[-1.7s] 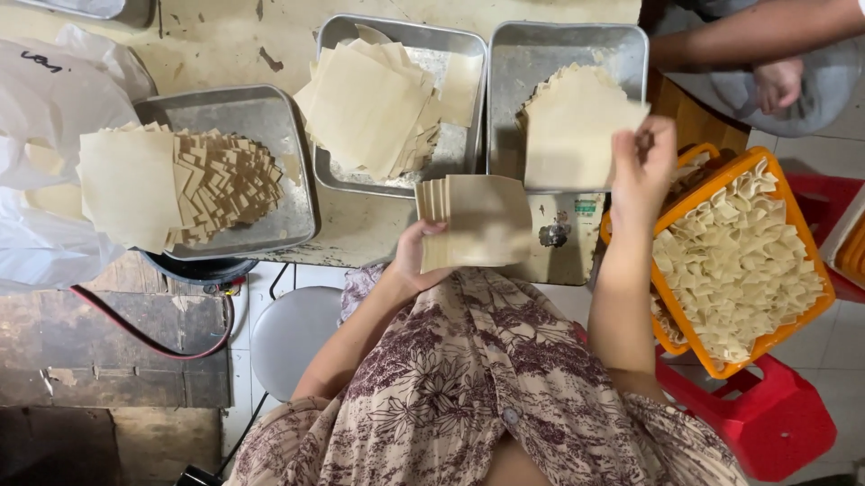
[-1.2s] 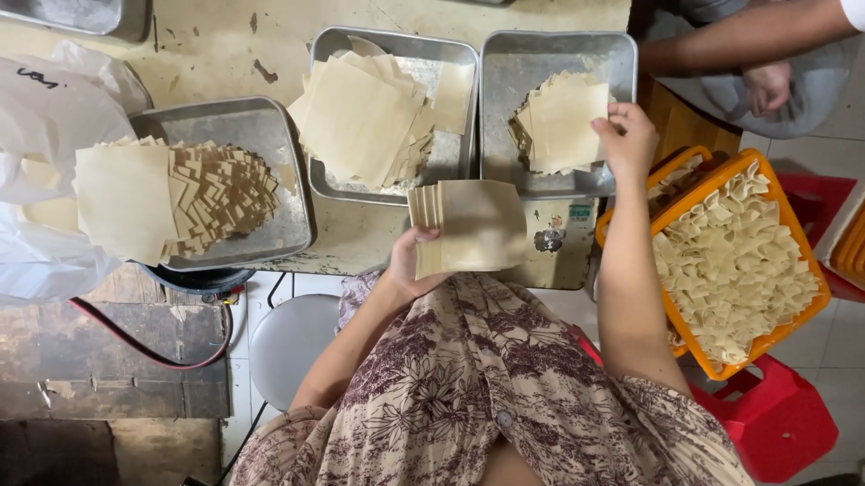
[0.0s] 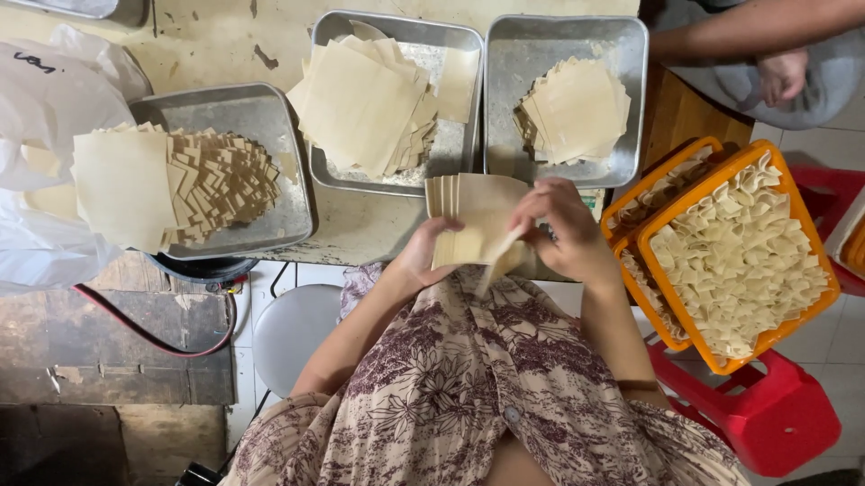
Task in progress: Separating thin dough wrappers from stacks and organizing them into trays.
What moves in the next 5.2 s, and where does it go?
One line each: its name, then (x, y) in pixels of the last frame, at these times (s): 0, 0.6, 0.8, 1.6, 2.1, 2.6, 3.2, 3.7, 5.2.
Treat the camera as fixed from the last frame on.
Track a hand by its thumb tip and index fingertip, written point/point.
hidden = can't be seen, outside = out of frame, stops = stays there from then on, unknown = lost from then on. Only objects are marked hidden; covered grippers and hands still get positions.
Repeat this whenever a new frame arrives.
single dough wrapper: (503, 248) (578, 119) (577, 113) (577, 113) hidden hidden hidden hidden hidden
single dough wrapper: hidden hidden hidden (527, 199) (570, 117) (579, 112) (579, 112) hidden hidden
single dough wrapper: hidden hidden hidden hidden hidden hidden (498, 224) hidden (631, 157)
left hand: (457, 228)/(467, 222) (440, 229)/(459, 223) (440, 229)/(455, 223) (458, 221)/(472, 224) (452, 263)/(441, 212) (452, 212)/(467, 218) (465, 221)/(476, 220) (459, 194)/(465, 201) (454, 235)/(461, 210)
right hand: (509, 230)/(519, 228) (598, 123)/(626, 110) (604, 124)/(643, 104) (570, 157)/(574, 155) (596, 95)/(603, 93) (498, 205)/(496, 169) (522, 184)/(528, 181) (482, 258)/(483, 193) (679, 137)/(680, 130)

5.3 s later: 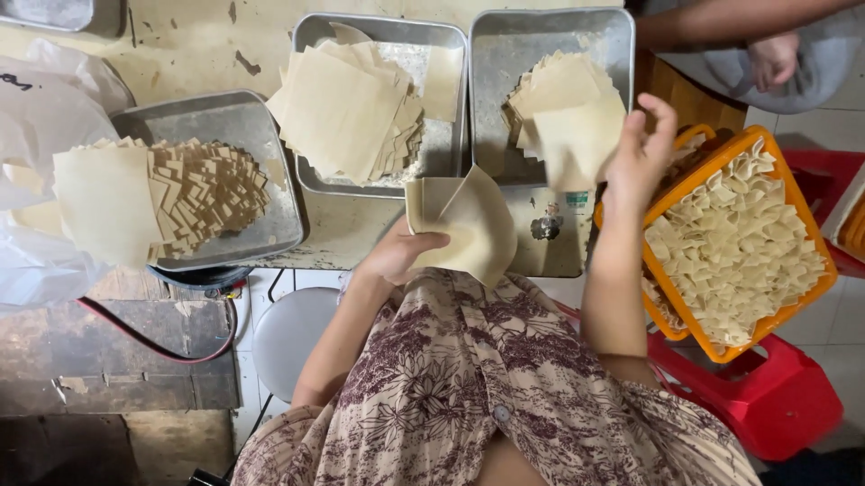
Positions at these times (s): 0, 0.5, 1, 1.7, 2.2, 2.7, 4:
fanned stack of dough wrappers: (461, 224) (472, 216) (458, 207) (479, 212) (476, 213) (474, 227) (474, 217)
single dough wrapper: (581, 142) (564, 104) (564, 104) hidden hidden hidden hidden
single dough wrapper: hidden hidden (534, 188) (562, 107) (562, 107) (562, 107) hidden
single dough wrapper: hidden hidden hidden hidden hidden (477, 257) (562, 110)
left hand: (447, 231)/(454, 207) (458, 225)/(463, 205) (425, 208)/(433, 200) (447, 189)/(473, 198) (449, 182)/(480, 197) (476, 217)/(486, 219) (452, 210)/(460, 208)
right hand: (642, 114)/(647, 99) (595, 106)/(645, 77) (551, 164)/(555, 154) (517, 205)/(506, 160) (501, 187)/(501, 171) (484, 247)/(488, 247) (564, 91)/(573, 65)

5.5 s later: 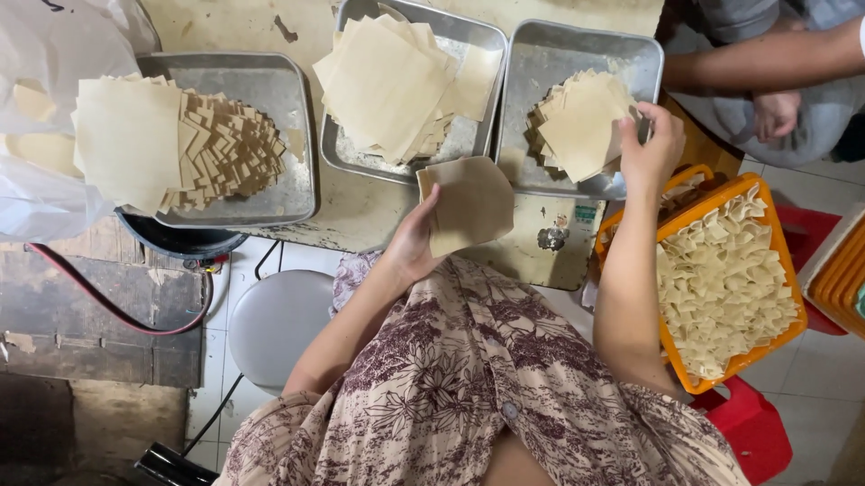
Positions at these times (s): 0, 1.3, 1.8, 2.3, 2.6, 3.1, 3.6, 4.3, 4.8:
fanned stack of dough wrappers: (468, 205) (476, 205) (485, 215) (477, 229) (473, 229) (467, 237) (467, 237) (459, 222) (460, 216)
metal tray with small wrapper pile: (578, 111) (555, 187) stops
single dough wrapper: (589, 128) (562, 206) hidden hidden hidden hidden hidden hidden hidden
single dough wrapper: hidden hidden hidden hidden hidden (481, 248) (481, 268) (507, 256) (558, 205)
left hand: (437, 184)/(463, 188) (443, 180)/(469, 186) (453, 184)/(484, 188) (462, 198)/(477, 197) (458, 196)/(475, 197) (460, 197)/(485, 214) (472, 218)/(479, 225) (467, 235)/(474, 204) (462, 227)/(458, 209)
right hand: (626, 121)/(642, 107) (587, 262)/(611, 238) (534, 211)/(549, 168) (485, 200)/(484, 182) (481, 199)/(486, 193) (478, 209)/(491, 211) (474, 236)/(486, 233) (541, 239)/(548, 234) (587, 198)/(610, 188)

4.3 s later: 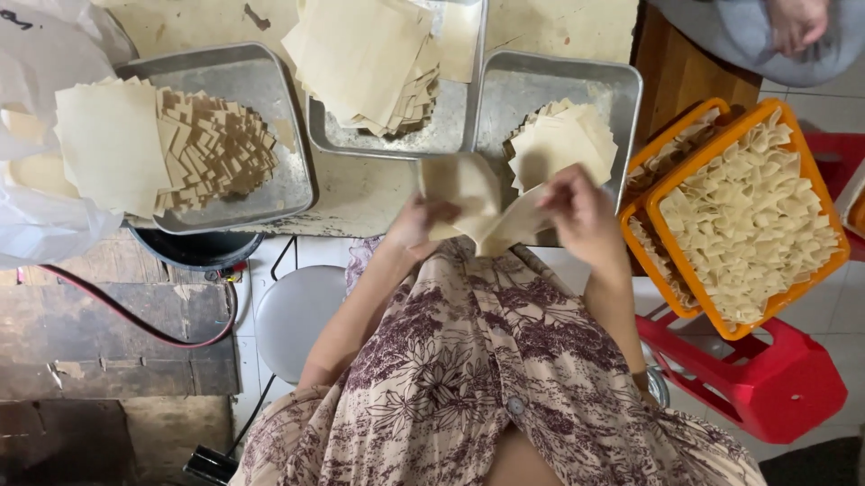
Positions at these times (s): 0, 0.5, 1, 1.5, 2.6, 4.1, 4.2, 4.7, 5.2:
fanned stack of dough wrappers: (458, 193) (459, 188) (464, 170) (465, 182) (493, 204) (456, 182) (457, 183) (543, 187) (554, 167)
single dough wrapper: (514, 223) (562, 164) (568, 151) hidden hidden hidden hidden hidden hidden
single dough wrapper: hidden hidden (503, 209) (558, 169) (570, 141) hidden hidden hidden hidden
left hand: (468, 205)/(471, 172) (462, 199)/(456, 181) (451, 184)/(455, 176) (424, 161)/(452, 163) (470, 160)/(503, 172) (427, 160)/(440, 172) (428, 163)/(441, 174) (532, 160)/(542, 162) (522, 187)/(496, 182)
right hand: (546, 200)/(552, 193) (591, 151)/(614, 137) (522, 205)/(530, 202) (586, 155)/(596, 152) (495, 175)/(501, 158) (590, 165)/(607, 157) (584, 167)/(612, 156) (570, 200)/(578, 162) (580, 153)/(594, 143)

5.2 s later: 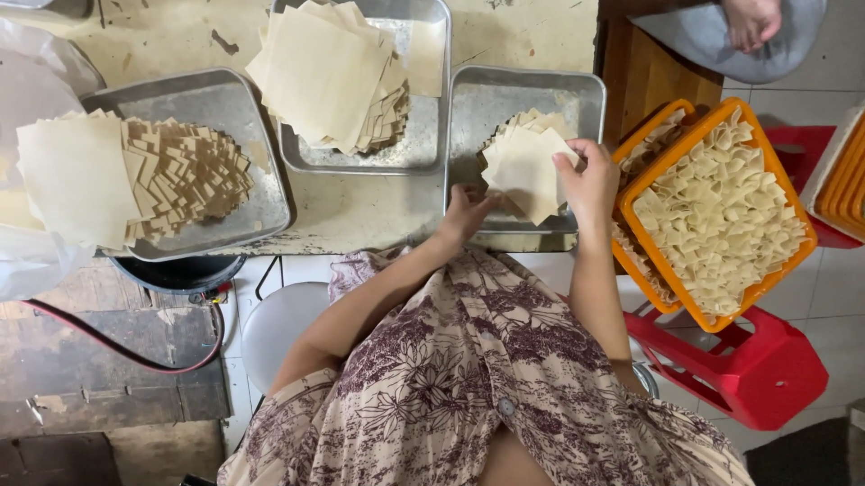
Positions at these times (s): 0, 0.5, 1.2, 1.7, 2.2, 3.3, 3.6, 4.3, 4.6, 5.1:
metal tray with small wrapper pile: (524, 150) (524, 150) (529, 151) (530, 149) (530, 156) (398, 199) (367, 198) (333, 208) stops
metal tray with tall loose wrapper pile: (362, 84) (362, 84) (362, 84) (361, 86) (348, 47) (323, 34) stops
left hand: (500, 194)/(475, 191) (507, 189)/(492, 191) (367, 176)/(368, 180) (359, 163)/(363, 172) (352, 137)/(353, 144) (329, 216)/(324, 207) (295, 211)/(287, 187) outside outside (42, 165)/(13, 174)
right hand: (554, 158)/(567, 148) (580, 162)/(600, 149) (571, 207)/(594, 198) (585, 206)/(594, 205) (587, 207)/(596, 196) (469, 251)/(478, 239) (442, 254)/(452, 241) (402, 226)/(413, 204) (352, 249)/(364, 227) (364, 250)/(380, 229)

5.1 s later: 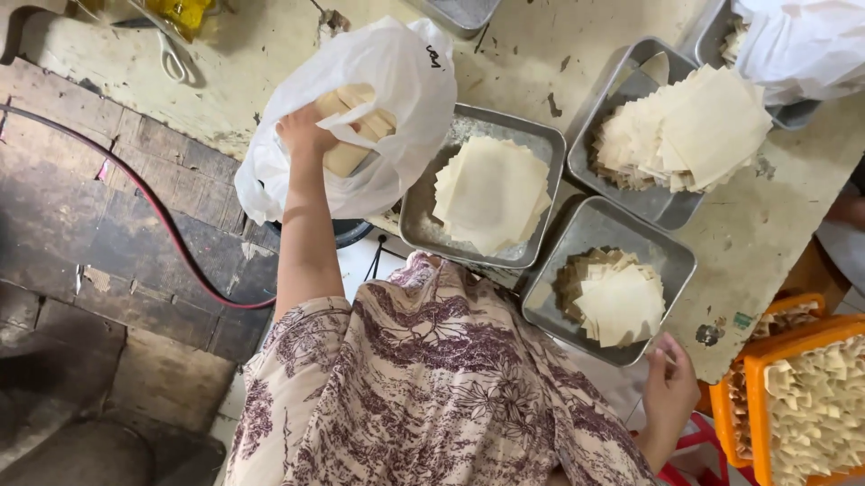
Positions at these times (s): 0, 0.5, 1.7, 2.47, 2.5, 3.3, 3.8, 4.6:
white plastic bag: (349, 121) (349, 122) (336, 131) (367, 127) stops
thick block of dough wrappers: hidden hidden hidden (566, 252) (580, 267) (625, 332) (604, 328) (600, 317)
left hand: (361, 128)/(322, 119) (362, 124)/(340, 92) (342, 125)/(340, 118) (547, 279)/(546, 228) (576, 304)/(579, 255) (596, 326)/(601, 308) (568, 318)/(572, 296) (586, 314)/(596, 295)
right hand: (660, 351)/(668, 336) (660, 354)/(664, 341) (651, 348)/(657, 332) (565, 341)/(643, 257) (544, 345)/(634, 251) (604, 338)/(636, 308) (595, 340)/(611, 314) (582, 331)/(599, 301)

